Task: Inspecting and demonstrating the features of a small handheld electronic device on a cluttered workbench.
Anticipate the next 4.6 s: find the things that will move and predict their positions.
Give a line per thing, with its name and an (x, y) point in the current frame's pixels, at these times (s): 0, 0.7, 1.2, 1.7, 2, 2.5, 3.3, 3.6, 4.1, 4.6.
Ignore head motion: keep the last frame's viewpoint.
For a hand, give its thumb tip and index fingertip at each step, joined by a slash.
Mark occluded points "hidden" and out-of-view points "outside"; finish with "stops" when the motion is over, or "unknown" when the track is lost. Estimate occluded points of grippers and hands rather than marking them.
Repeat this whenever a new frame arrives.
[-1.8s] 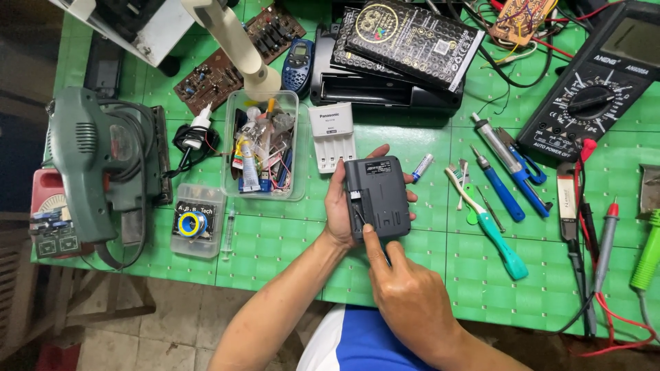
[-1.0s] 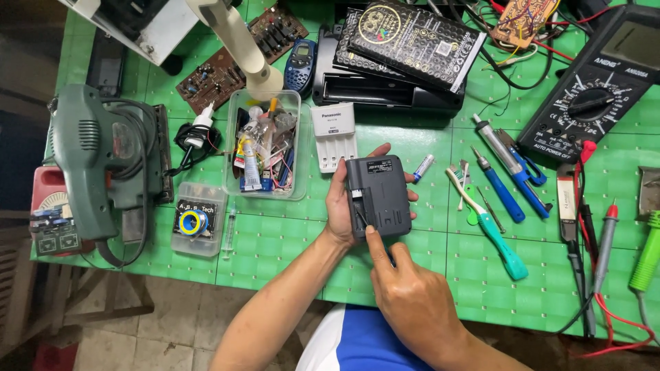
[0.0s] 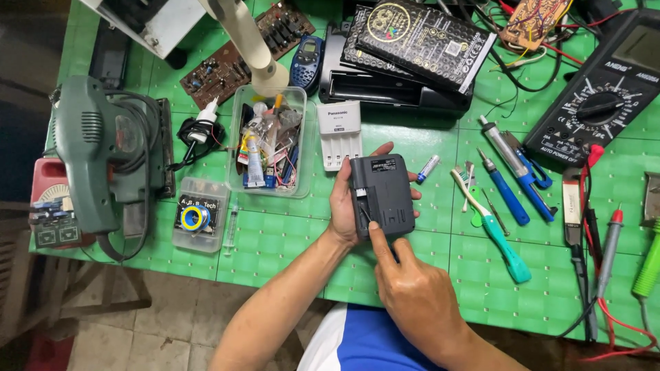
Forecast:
dark gray portable cassette player: (382, 196) (382, 196) (381, 195) (382, 195) (378, 192) (369, 184) (367, 178) (378, 174) (392, 164) (387, 163)
thin screwdriver with dark blue handle: (371, 222) (370, 223) (371, 222) (371, 219) (384, 234) (522, 235) (514, 226) stops
left hand: (348, 159)/(393, 145) (348, 159)/(393, 146) (345, 159)/(390, 144) (347, 159)/(393, 145) (339, 157)/(385, 139) (334, 155)/(367, 124) (347, 177)/(359, 118) (347, 155)/(371, 111) (364, 134)/(397, 98) (357, 134)/(391, 102)
right hand: (384, 261)/(372, 225) (384, 262)/(372, 226) (384, 262)/(372, 226) (383, 257)/(372, 222) (405, 263)/(387, 236) (527, 245)/(526, 221) (524, 232)/(539, 213) (405, 266)/(440, 220) (373, 213)/(386, 162) (371, 213)/(386, 164)

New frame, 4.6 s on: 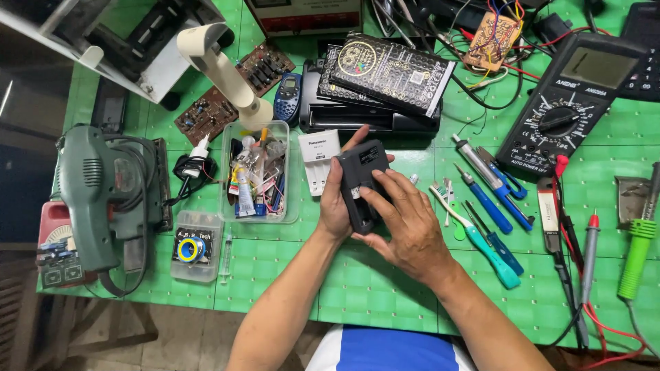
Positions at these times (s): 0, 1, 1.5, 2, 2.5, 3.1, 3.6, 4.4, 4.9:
dark gray portable cassette player: (364, 185) (359, 184) (347, 179) (337, 178) (337, 182) (345, 187) (346, 186) (389, 178) (386, 177)
left hand: (334, 160)/(365, 128) (344, 173)/(358, 131) (334, 176)/(342, 128) (318, 181)/(323, 127) (335, 215)/(315, 146) (354, 225)/(332, 154) (352, 221)/(331, 151) (372, 182)/(344, 138) (366, 175)/(345, 135)
right hand: (353, 233)/(361, 187) (363, 206)/(359, 190) (365, 211)/(354, 197) (356, 219)/(356, 203) (360, 216)/(351, 210) (365, 211)/(354, 214) (366, 206)/(354, 213) (397, 203)/(408, 199) (397, 199)/(404, 198)

